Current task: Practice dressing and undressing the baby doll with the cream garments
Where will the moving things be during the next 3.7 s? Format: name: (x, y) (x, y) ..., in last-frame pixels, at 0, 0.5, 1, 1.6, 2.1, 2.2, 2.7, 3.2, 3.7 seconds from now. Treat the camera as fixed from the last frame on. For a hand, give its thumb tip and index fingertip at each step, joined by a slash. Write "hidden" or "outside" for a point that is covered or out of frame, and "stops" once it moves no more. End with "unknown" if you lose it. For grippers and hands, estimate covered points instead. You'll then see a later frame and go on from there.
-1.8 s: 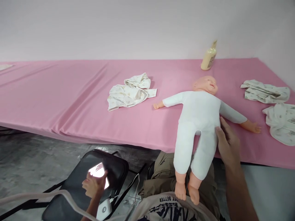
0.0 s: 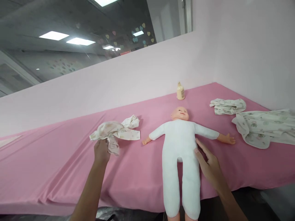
cream printed baby shirt: hidden (144, 117) (156, 102) (171, 95) (181, 109) (180, 105) (159, 114) (157, 111) (167, 118)
right hand: (196, 153)/(196, 138) (173, 128)/(174, 111) (175, 78)/(171, 77) (199, 67)/(197, 75) (189, 78)/(189, 86) (195, 73)/(192, 81) (183, 92)/(179, 91) (186, 71)/(181, 73) (186, 94)/(183, 97)

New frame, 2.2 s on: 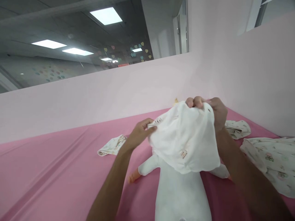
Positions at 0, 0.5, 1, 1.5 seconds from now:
cream printed baby shirt: (185, 139) (155, 149) (154, 144) (164, 142)
left hand: (157, 127)/(158, 127) (132, 132)/(132, 128) (130, 131)/(128, 138) (138, 130)/(140, 128)
right hand: (206, 100)/(202, 109) (187, 117)/(181, 116) (191, 94)/(185, 96) (186, 114)/(182, 116)

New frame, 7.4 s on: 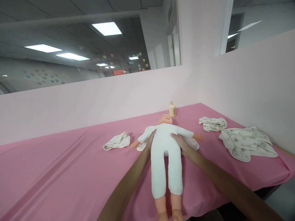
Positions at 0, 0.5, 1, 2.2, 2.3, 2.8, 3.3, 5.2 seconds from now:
baby doll with white cloth body: (165, 141) (173, 141) (174, 139) (176, 138) stops
cream printed baby shirt: (147, 141) (147, 141) (147, 141) (156, 141) (155, 142) (154, 142) (152, 143) (149, 140)
right hand: (172, 134)/(170, 132) (178, 133)/(175, 132) (180, 133)/(180, 135) (151, 129)/(152, 126) (151, 129)/(152, 126) (151, 129)/(152, 126) (151, 130)/(152, 127) (158, 127)/(158, 128)

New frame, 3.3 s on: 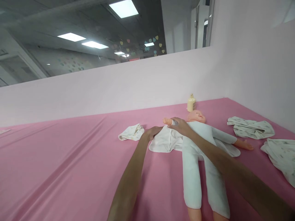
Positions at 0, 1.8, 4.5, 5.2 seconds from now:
cream printed baby shirt: (168, 140) (167, 140) hidden (215, 142)
left hand: (166, 126)/(166, 130) (181, 132)/(188, 129) (219, 125)/(217, 120) (219, 126)/(219, 120)
right hand: (168, 125)/(168, 121) (175, 123)/(175, 123) unknown

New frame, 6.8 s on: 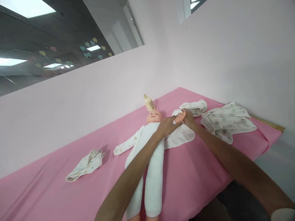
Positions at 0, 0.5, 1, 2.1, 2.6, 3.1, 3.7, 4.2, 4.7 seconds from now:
cream printed baby shirt: (178, 134) (178, 133) (175, 133) (170, 133) (169, 135) (153, 146) (156, 140) (154, 138) (153, 137)
left hand: (183, 122)/(177, 123) (181, 123)/(175, 126) (179, 121)/(174, 123) (164, 132)/(162, 127) (132, 157)/(132, 153) (135, 154)/(132, 160) (143, 128)/(140, 132) (142, 128)/(144, 130) (139, 124)/(137, 130)
right hand: (178, 114)/(179, 116) (183, 113)/(182, 111) (178, 117)/(176, 114) (180, 129)/(177, 125) (183, 133)/(183, 136) (146, 139)/(152, 142) (154, 124)/(155, 126) (143, 121)/(143, 124) (138, 120)/(140, 123)

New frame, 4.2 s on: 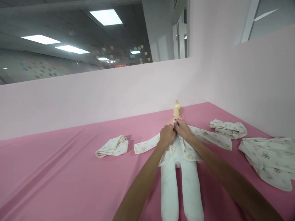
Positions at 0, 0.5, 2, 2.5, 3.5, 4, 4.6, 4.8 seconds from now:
right hand: (175, 123)/(175, 126) (173, 121)/(173, 124) (175, 125)/(178, 127) (176, 124)/(176, 127) (174, 126)/(176, 131) (175, 128)/(175, 131) (175, 128)/(169, 128) (175, 128)/(169, 128)

